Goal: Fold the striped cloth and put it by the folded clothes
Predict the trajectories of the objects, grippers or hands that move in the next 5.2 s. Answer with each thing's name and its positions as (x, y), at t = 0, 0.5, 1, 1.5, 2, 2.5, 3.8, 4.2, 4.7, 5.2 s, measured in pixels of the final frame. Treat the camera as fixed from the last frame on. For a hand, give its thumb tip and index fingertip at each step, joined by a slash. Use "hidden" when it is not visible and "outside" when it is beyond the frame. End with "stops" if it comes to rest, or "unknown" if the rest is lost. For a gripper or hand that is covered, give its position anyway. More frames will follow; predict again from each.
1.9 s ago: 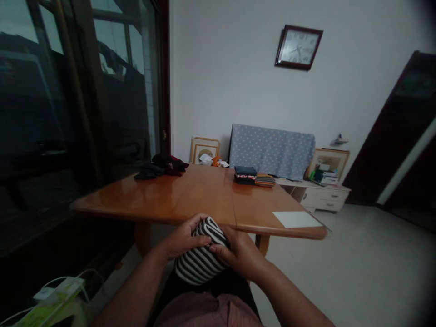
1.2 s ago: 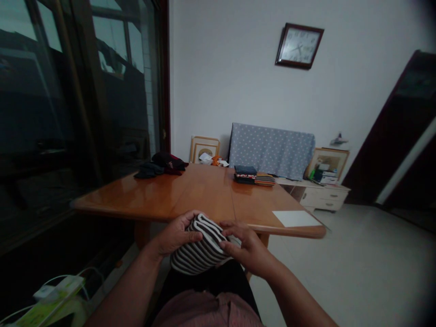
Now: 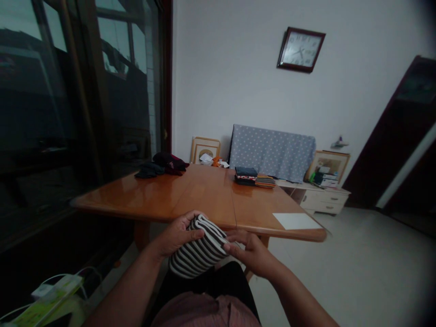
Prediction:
black and white striped cloth: (202, 248) (204, 251) (220, 230) (223, 232) (224, 232) (220, 239) (228, 221) (227, 223) (228, 225) (225, 252)
left hand: (205, 233)/(206, 223) (218, 244)/(220, 226) (189, 206)/(212, 213) (198, 210)/(220, 211) (215, 225)/(216, 213) (215, 231)/(218, 218) (225, 226)/(228, 216) (225, 227)/(226, 220) (210, 211)/(227, 216) (222, 235)/(225, 225)
right hand: (227, 247)/(224, 247) (213, 254)/(212, 236) (235, 222)/(231, 218) (237, 226)/(231, 225) (237, 235)/(233, 218) (240, 240)/(243, 206) (242, 217)/(234, 218) (240, 219)/(233, 220) (241, 220)/(234, 223) (235, 242)/(227, 234)

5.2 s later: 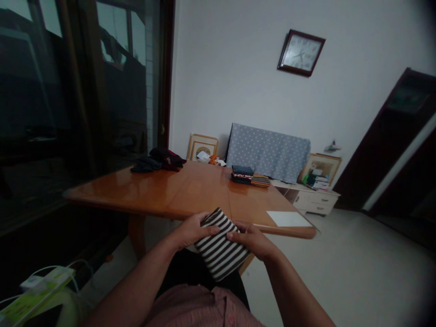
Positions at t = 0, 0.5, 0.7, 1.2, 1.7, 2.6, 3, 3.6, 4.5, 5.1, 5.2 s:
black and white striped cloth: (221, 245) (220, 251) (222, 238) (216, 219) (219, 220) (218, 224) (221, 227) (233, 215) (267, 186) (268, 173) (266, 172)
left hand: (218, 230)/(221, 220) (222, 230)/(222, 226) (218, 217)/(218, 213) (210, 205)/(206, 207) (204, 203)/(207, 204) (207, 210)/(208, 205) (209, 209)/(211, 207) (225, 197)/(226, 200) (245, 183)/(244, 190) (248, 190)/(246, 193) (247, 191)/(246, 194)
right hand: (230, 237)/(223, 229) (229, 239)/(223, 234) (248, 211)/(231, 221) (239, 209)/(228, 207) (241, 209)/(228, 211) (242, 218)/(233, 218) (240, 213)/(236, 215) (251, 205)/(240, 208) (276, 184)/(275, 183) (275, 172)/(274, 171) (273, 171)/(272, 171)

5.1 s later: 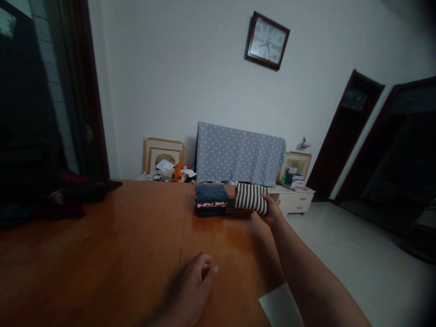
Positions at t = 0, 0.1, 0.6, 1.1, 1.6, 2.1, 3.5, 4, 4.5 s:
black and white striped cloth: (251, 198) (249, 196) (244, 195) (241, 198) stops
right hand: (261, 197)/(259, 195) (259, 194)/(257, 193) (252, 192)/(250, 191) (249, 193)/(246, 195) (246, 193)/(249, 195) (245, 192)/(251, 185) (232, 194)/(236, 190) unknown

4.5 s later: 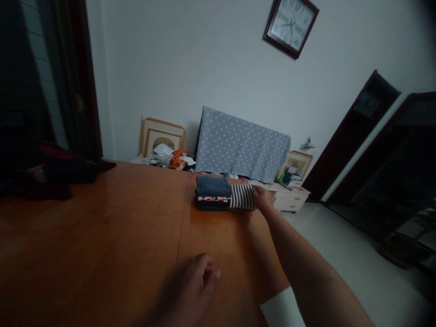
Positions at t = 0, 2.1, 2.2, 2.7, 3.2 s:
black and white striped cloth: (243, 197) (244, 208) (245, 214) (247, 229) (247, 229)
right hand: (255, 191)/(253, 187) (251, 211)/(250, 198) (248, 223)/(250, 209) (272, 218)/(268, 211) (251, 245)/(247, 227)

